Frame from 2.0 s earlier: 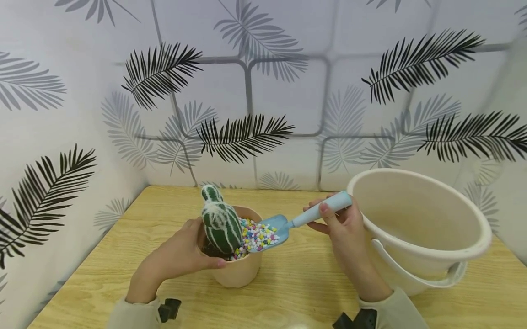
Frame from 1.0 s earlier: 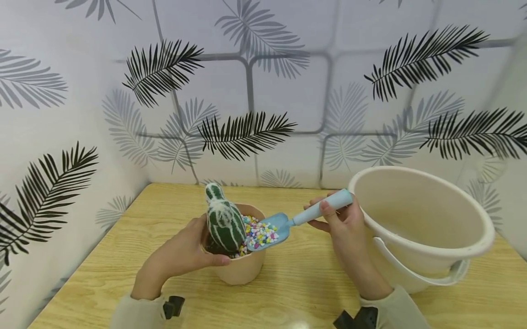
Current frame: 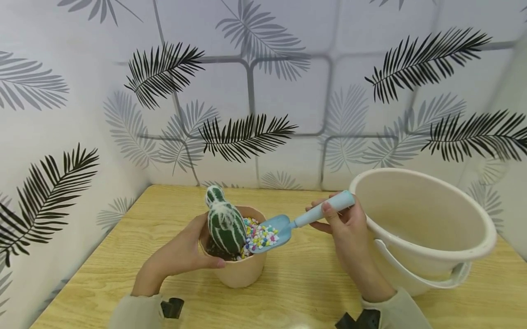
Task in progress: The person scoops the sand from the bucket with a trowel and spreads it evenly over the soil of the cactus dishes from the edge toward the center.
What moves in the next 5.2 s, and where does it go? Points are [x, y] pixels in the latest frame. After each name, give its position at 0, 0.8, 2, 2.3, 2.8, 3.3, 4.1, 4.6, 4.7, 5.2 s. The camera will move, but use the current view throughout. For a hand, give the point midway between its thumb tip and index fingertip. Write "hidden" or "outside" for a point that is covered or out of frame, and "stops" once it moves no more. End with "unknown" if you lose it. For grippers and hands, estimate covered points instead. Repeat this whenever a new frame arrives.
light blue trowel: [296, 222] [290, 229] [296, 222] [296, 223] [297, 224] [298, 223] [297, 223] [298, 223] [297, 223] [314, 215]
right hand: [321, 198] [315, 203] [320, 198] [320, 198] [320, 199] [321, 198] [321, 199] [321, 199] [322, 199] [337, 193]

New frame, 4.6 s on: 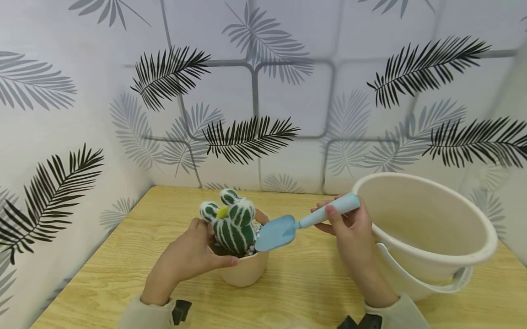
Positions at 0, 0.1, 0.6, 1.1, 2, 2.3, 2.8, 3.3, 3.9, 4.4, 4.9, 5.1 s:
light blue trowel: [301, 224] [301, 224] [317, 217] [329, 213] [370, 204] [387, 204] [412, 200] [441, 200] [471, 202] [477, 199] [453, 189] [438, 187]
left hand: [230, 233] [231, 232] [229, 238] [224, 240] [228, 239] [227, 237] [225, 235] [242, 241] [282, 236] [309, 216] [333, 198] [342, 193]
right hand: [325, 200] [326, 200] [340, 194] [354, 192] [394, 184] [413, 187] [442, 184] [472, 183] [505, 182] [505, 176] [466, 163] [443, 158]

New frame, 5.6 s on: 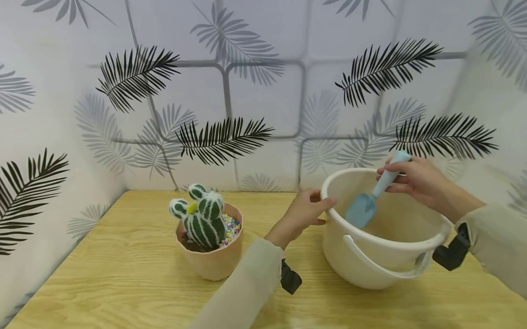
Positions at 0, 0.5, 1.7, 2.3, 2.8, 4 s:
light blue trowel: [376, 192] [377, 173] [363, 211] [363, 198] [355, 202] [355, 210]
left hand: [330, 196] [331, 196] [333, 202] stops
right hand: [376, 164] [372, 146] [351, 178] [350, 179] [346, 181] [342, 184]

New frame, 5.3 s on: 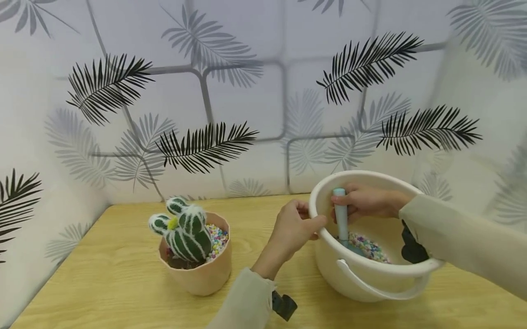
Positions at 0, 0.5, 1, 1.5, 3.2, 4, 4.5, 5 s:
light blue trowel: [343, 228] [348, 227] [356, 213] [359, 204] [386, 185] [367, 194] [347, 203] [330, 205]
left hand: [318, 210] [316, 209] [316, 210] [312, 204] [283, 209] [257, 218] [239, 228] [231, 241]
right hand: [326, 201] [328, 189] [343, 177] [351, 164] [415, 160] [405, 173] [385, 183] [366, 184]

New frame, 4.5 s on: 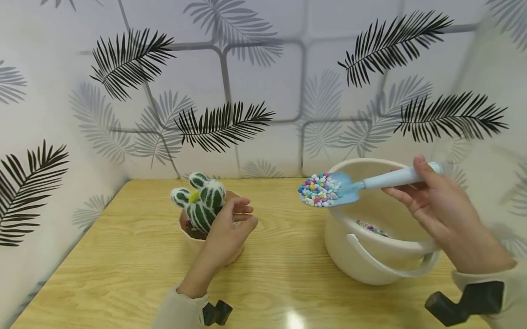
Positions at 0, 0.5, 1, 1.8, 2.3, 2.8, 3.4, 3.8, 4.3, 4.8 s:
light blue trowel: [366, 184] [348, 185] [329, 187] [304, 191] [287, 192] [283, 194] [274, 204] [273, 206] [270, 206] [268, 209]
left hand: [257, 205] [249, 217] [222, 223] [185, 214] [183, 206] [190, 202] [191, 203] [195, 204] [194, 207] [197, 213]
right hand: [406, 163] [386, 164] [366, 164] [338, 166] [322, 166] [315, 169] [303, 176] [301, 178] [295, 181] [291, 185]

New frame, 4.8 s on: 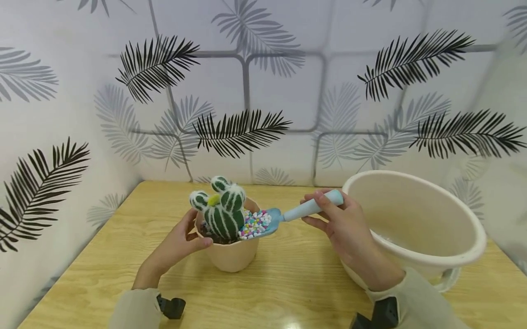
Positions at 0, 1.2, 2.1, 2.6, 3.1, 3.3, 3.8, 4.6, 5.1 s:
left hand: [212, 216] [219, 223] [221, 228] [228, 223] stops

